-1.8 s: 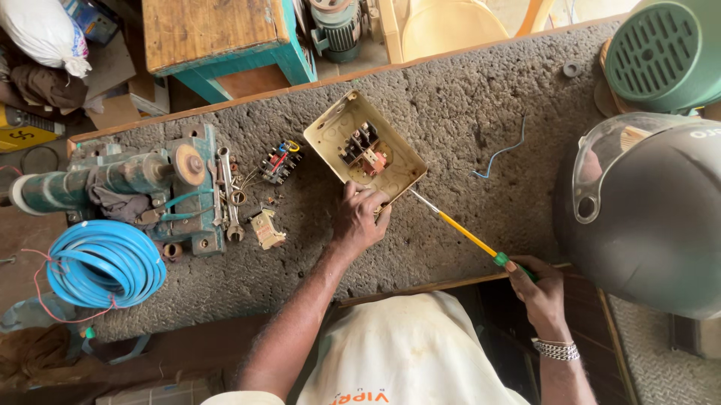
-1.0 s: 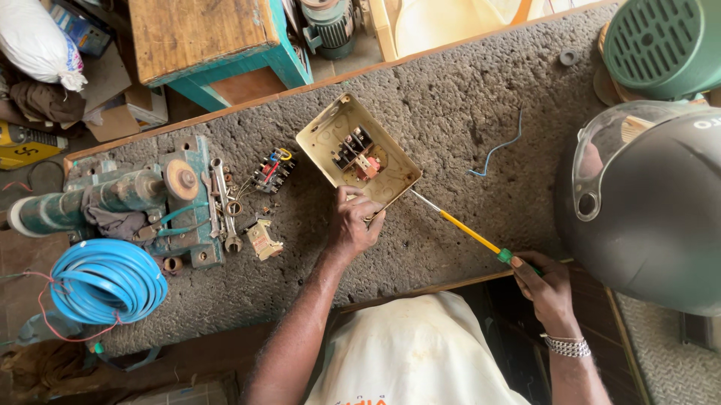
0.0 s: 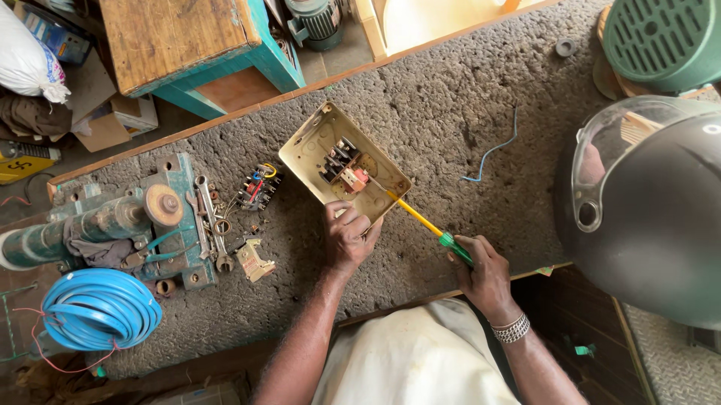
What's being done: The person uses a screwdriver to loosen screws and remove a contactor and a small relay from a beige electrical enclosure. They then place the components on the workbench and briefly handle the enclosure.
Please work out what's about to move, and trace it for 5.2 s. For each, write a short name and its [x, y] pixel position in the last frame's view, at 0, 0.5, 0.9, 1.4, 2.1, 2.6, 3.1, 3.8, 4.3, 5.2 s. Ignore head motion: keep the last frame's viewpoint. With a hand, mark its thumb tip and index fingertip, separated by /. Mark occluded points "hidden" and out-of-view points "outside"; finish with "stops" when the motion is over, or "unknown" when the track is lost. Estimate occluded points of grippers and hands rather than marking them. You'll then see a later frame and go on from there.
yellow screwdriver with green handle: [424, 222] [422, 221] [423, 221] [423, 221] [423, 223] [422, 219] [422, 219] [420, 216] [420, 205] [430, 203]
left hand: [379, 219]/[366, 229] [380, 221]/[366, 233] [381, 220]/[367, 232] [381, 220]/[368, 232] [380, 220]/[367, 230] [381, 219]/[370, 229] [383, 219]/[371, 227] [416, 245]/[411, 232] [431, 199]/[431, 206] [441, 203]/[441, 190]
right hand: [451, 254]/[457, 238] [452, 255]/[455, 238] [456, 256]/[456, 237] [455, 255]/[455, 237] [454, 256]/[452, 242] [450, 250]/[455, 237] [451, 243]/[440, 224] [441, 240]/[442, 225] [442, 242]/[443, 225] [473, 237]/[465, 228]

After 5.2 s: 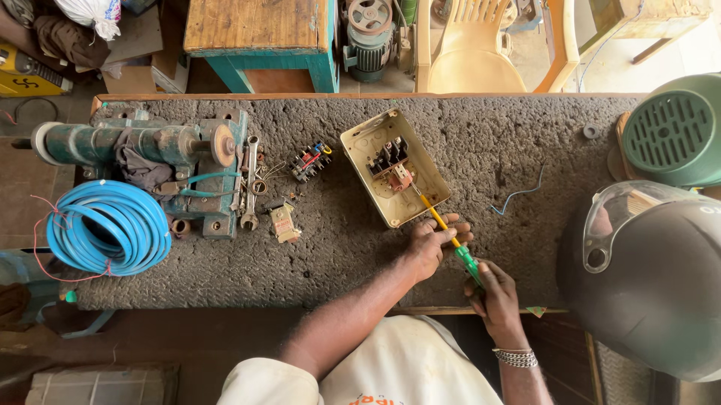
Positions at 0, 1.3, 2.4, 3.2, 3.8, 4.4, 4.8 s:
yellow screwdriver with green handle: [446, 227] [444, 227] [444, 228] [450, 233] [517, 211] [516, 204] [516, 204]
beige electrical enclosure: [394, 169] [394, 169] [394, 169] [394, 169] [394, 168] [404, 203] [402, 204]
black contactor block: [388, 156] [388, 156] [388, 156] [388, 156] [388, 156] [388, 156] [390, 200]
left hand: [456, 230]/[458, 219] [458, 232]/[454, 234] [455, 236]/[457, 234] [456, 246]/[456, 248] [391, 230]/[388, 218] [435, 258]/[429, 248] [394, 224]/[372, 177]
right hand: [478, 267]/[471, 259] [470, 267]/[470, 256] [472, 262]/[470, 256] [480, 273]/[477, 262] [504, 267]/[532, 251] [444, 243]/[442, 240] [430, 200]/[422, 186]

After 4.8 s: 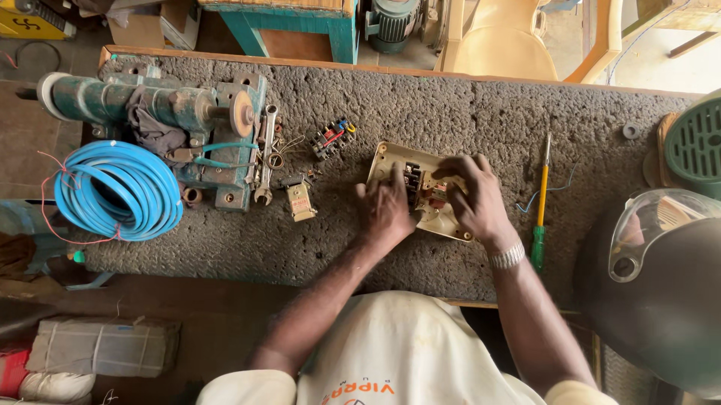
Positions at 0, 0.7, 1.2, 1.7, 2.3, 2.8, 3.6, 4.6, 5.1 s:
left hand: [411, 210]/[393, 160] [423, 209]/[402, 176] [422, 204]/[404, 161] [424, 203]/[404, 159] [425, 205]/[402, 156] [421, 202]/[403, 155] [418, 200]/[402, 154] [415, 199]/[403, 156] [424, 202]/[402, 156]
right hand: [454, 189]/[446, 174] [444, 174]/[445, 171] [443, 172]/[447, 167] [445, 162]/[446, 158] [446, 157]/[444, 164] [438, 159]/[444, 173] [433, 167]/[439, 171] [435, 165]/[439, 166] [435, 168]/[437, 172]

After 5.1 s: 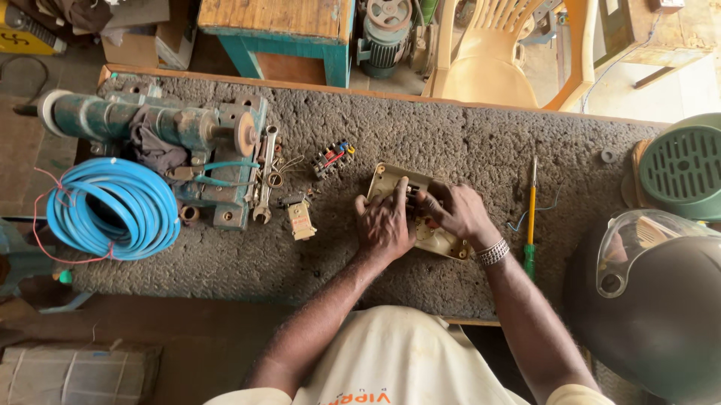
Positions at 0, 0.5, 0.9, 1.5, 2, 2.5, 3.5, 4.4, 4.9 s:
left hand: [419, 221]/[398, 177] [410, 219]/[399, 176] [413, 225]/[397, 175] [414, 220]/[393, 173] [409, 211]/[396, 176] stops
right hand: [430, 188]/[431, 192] [437, 183]/[437, 187] [427, 193]/[433, 183] [431, 193]/[435, 182] [433, 184]/[435, 181] [424, 192]/[433, 188] [418, 206]/[427, 203] [419, 200]/[435, 211] [440, 198]/[443, 201]

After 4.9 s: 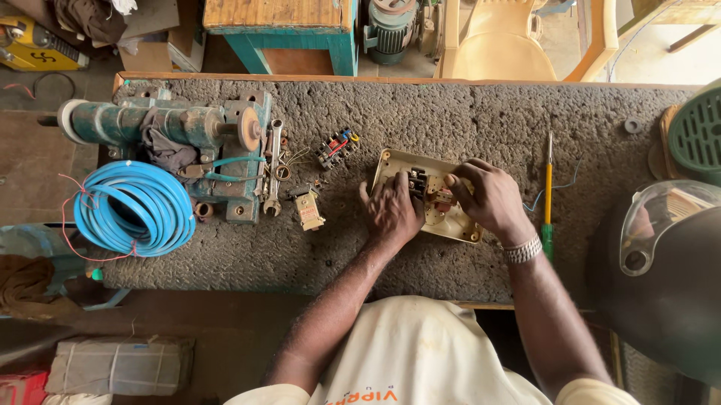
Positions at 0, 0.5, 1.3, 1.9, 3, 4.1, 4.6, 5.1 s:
black contactor block: [416, 188] [416, 188] [397, 181] [399, 183] [420, 198] stops
left hand: [415, 199]/[399, 166] [414, 200]/[405, 181] [399, 197]/[382, 180] [401, 198]/[386, 182] [405, 201]/[408, 181] stops
right hand: [449, 181]/[453, 184] [406, 253]/[433, 237] [409, 235]/[408, 210] [411, 231]/[411, 212] [436, 237]/[433, 217] [417, 239]/[436, 219] [415, 242]/[433, 220] [413, 244]/[428, 207]

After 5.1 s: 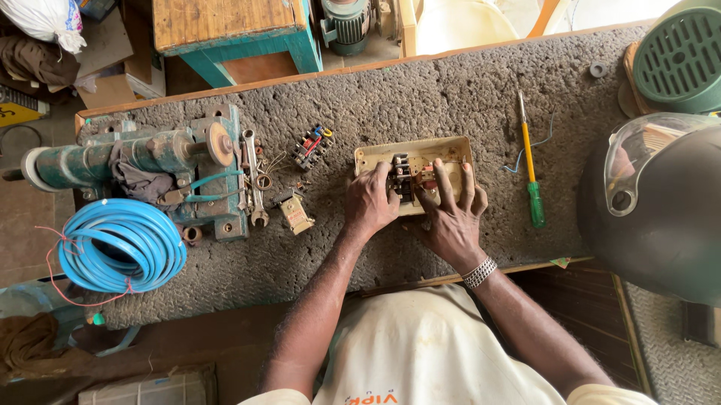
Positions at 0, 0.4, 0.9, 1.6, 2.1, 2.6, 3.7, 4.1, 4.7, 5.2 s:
beige electrical enclosure: [415, 177] [415, 177] [415, 177] [415, 177] [415, 177] [415, 177] [421, 189] stops
black contactor block: [401, 178] [399, 179] [398, 180] [399, 179] [400, 180] [397, 177] [372, 167] [384, 171] stops
left hand: [389, 190]/[387, 170] [388, 191]/[386, 171] [388, 191]/[386, 171] [389, 189]/[387, 170] [387, 186]/[386, 172] [400, 186]/[385, 168] [369, 171]/[361, 167] [378, 179]/[376, 169] stops
right hand: [406, 227]/[414, 188] [408, 225]/[424, 199] [410, 226]/[422, 199] [422, 232]/[428, 197] [420, 227]/[440, 178] [457, 191]/[475, 150] [453, 213]/[476, 177] stops

